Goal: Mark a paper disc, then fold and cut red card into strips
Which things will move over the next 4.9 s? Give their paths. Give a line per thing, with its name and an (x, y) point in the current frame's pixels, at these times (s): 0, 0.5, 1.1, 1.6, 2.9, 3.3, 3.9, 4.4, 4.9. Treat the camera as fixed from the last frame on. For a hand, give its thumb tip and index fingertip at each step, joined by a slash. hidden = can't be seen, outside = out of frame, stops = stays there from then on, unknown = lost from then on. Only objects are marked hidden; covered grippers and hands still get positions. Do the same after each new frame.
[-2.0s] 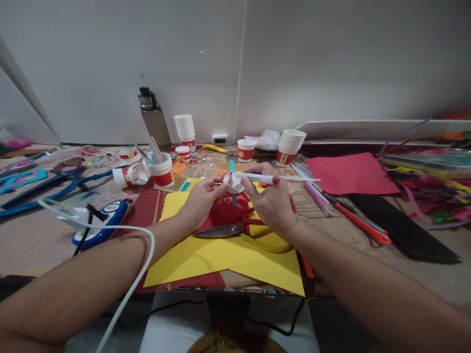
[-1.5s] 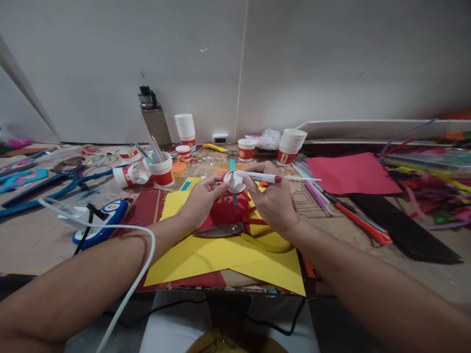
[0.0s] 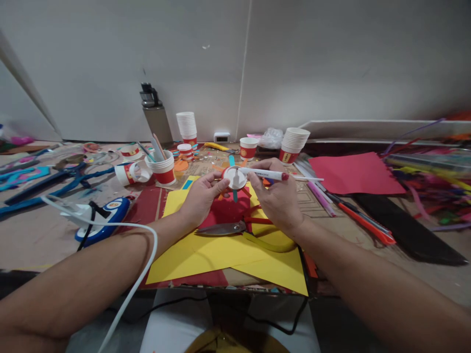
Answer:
white paper-cup disc with teal and orange strips: (234, 177) (233, 176) (230, 173) (229, 171) stops
left hand: (231, 180)/(230, 178) (229, 178)/(229, 176) (228, 176)/(226, 173) (226, 175)/(225, 171) stops
right hand: (250, 172)/(253, 171) (251, 171)/(254, 170) (251, 171)/(254, 169) (251, 172)/(254, 170) (248, 176)/(250, 175) (247, 176)/(250, 177) (244, 179)/(248, 179) (249, 174)/(251, 175) (245, 178)/(249, 179)

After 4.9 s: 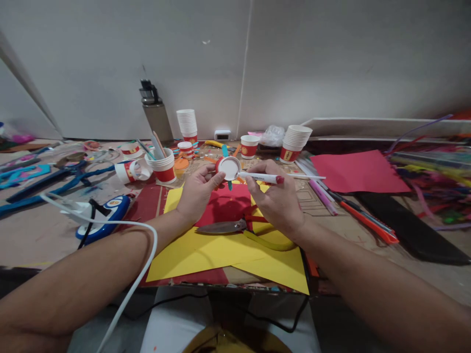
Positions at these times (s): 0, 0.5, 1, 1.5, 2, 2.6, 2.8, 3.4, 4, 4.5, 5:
white paper-cup disc with teal and orange strips: (228, 169) (229, 169) (236, 176) (238, 178) (237, 179) (237, 177) (235, 176) (234, 173) (232, 170) (233, 171) (235, 175)
white marker with red end: (261, 176) (256, 180) (263, 174) (262, 177) (260, 179) (258, 181) (258, 181) (259, 180) (261, 178) (269, 174) (274, 165)
left hand: (225, 172)/(224, 169) (227, 173)/(225, 170) (234, 178)/(233, 174) (234, 179)/(238, 176) (234, 178)/(238, 175) (232, 177)/(235, 174) (232, 176)/(234, 173) (229, 175)/(231, 172) (227, 172)/(229, 169) (227, 172)/(230, 169) (227, 174)/(229, 173)
right hand: (247, 176)/(250, 177) (242, 180)/(243, 181) (247, 175)/(250, 172) (245, 177)/(246, 173) (241, 180)/(243, 179) (241, 182)/(244, 183) (241, 183)/(243, 183) (243, 183)/(243, 181) (245, 180)/(247, 179) (252, 174)/(254, 174) (263, 160)/(262, 155)

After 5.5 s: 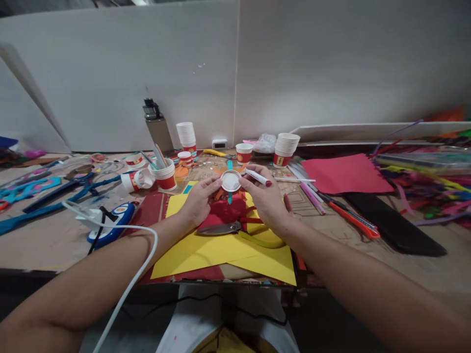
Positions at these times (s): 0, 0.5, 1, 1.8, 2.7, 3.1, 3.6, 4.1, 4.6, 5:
white marker with red end: (258, 176) (257, 177) (256, 177) (259, 181) (249, 187) stops
right hand: (240, 178)/(248, 168) (239, 179)/(246, 169) (237, 179)/(245, 169) (243, 177)/(241, 177) (235, 185)/(233, 181) (233, 186)/(232, 183) stops

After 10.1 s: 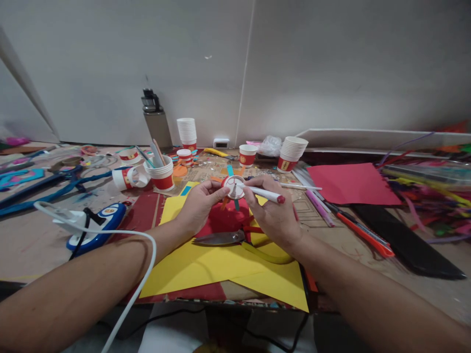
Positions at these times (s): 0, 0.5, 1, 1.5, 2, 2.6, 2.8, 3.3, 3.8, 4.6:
white marker with red end: (263, 192) (263, 192) (264, 192) (264, 192) (264, 192) (265, 191) (265, 190) (267, 188) (267, 188) (266, 183)
right hand: (245, 189)/(245, 190) (246, 188)/(245, 189) (246, 187)/(246, 188) (246, 188)/(247, 189) (247, 187)/(246, 188) (247, 187)/(246, 188) (247, 187)/(247, 188) (250, 184)/(250, 185) (250, 184)/(251, 184) (245, 184)/(245, 174)

